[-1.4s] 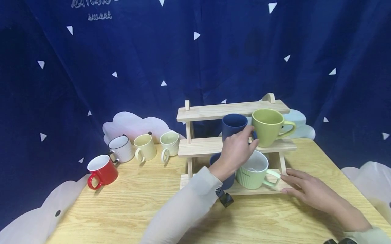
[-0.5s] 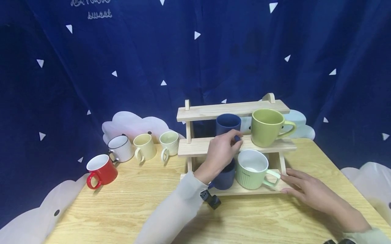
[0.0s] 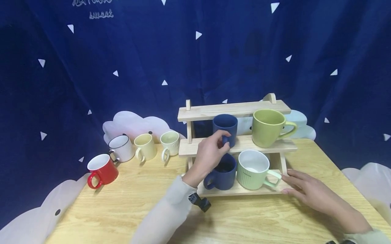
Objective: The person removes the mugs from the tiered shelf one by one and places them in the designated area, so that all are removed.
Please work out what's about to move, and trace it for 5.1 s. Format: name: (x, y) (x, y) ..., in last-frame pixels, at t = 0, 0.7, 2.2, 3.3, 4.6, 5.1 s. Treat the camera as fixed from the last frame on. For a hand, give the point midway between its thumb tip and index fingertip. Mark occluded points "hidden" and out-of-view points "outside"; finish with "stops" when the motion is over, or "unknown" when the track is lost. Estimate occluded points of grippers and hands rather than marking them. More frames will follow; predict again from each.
dark blue mug: (225, 130) (223, 132) (209, 133) (174, 137) (143, 155) (140, 162)
left hand: (230, 140) (216, 139) (200, 141) (164, 146) (137, 164) (135, 171)

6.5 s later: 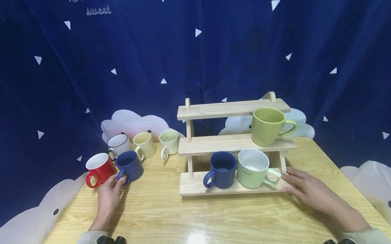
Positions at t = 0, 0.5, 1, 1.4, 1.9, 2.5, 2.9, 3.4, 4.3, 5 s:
left hand: (125, 176) (124, 173) (124, 171) (128, 167) (148, 160) (187, 151) (219, 150) (253, 143) (297, 139) (305, 130)

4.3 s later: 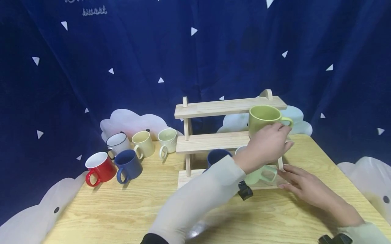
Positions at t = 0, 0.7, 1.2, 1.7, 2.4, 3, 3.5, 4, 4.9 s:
olive green mug: (265, 123) (265, 122) (264, 122) (261, 124) (257, 125) (254, 125) (254, 124) (253, 125) (250, 123)
left hand: (292, 136) (301, 127) (302, 130) (298, 130) (279, 138) (264, 138) (263, 141) (255, 138) (244, 131)

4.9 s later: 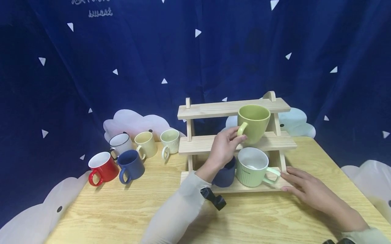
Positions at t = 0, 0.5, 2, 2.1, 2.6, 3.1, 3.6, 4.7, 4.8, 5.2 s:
olive green mug: (253, 124) (240, 119) (165, 129) (163, 131) (158, 145) (159, 157) (156, 162) stops
left hand: (247, 133) (233, 129) (163, 141) (160, 143) (156, 155) (156, 168) (153, 173) (154, 176) stops

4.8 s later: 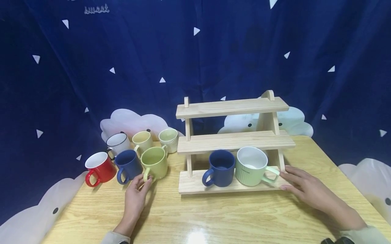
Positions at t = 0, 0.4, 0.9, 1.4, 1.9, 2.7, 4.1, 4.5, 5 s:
left hand: (152, 177) (153, 177) (149, 173) (163, 167) (185, 167) (206, 174) (212, 176) (211, 177) (208, 176)

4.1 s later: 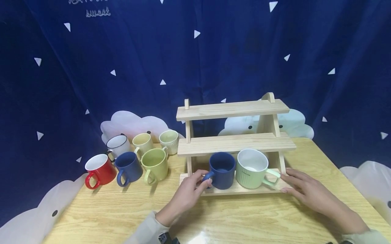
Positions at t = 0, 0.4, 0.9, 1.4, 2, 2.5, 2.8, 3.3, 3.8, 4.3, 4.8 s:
dark blue mug: (222, 170) (222, 171) (219, 172) (204, 170) (176, 168) (149, 170) (133, 172) (107, 175) (87, 183) (75, 195) (73, 200)
left hand: (213, 178) (212, 179) (208, 179) (194, 178) (164, 178) (138, 183) (122, 185) (95, 189) (78, 199) (65, 209) (62, 213)

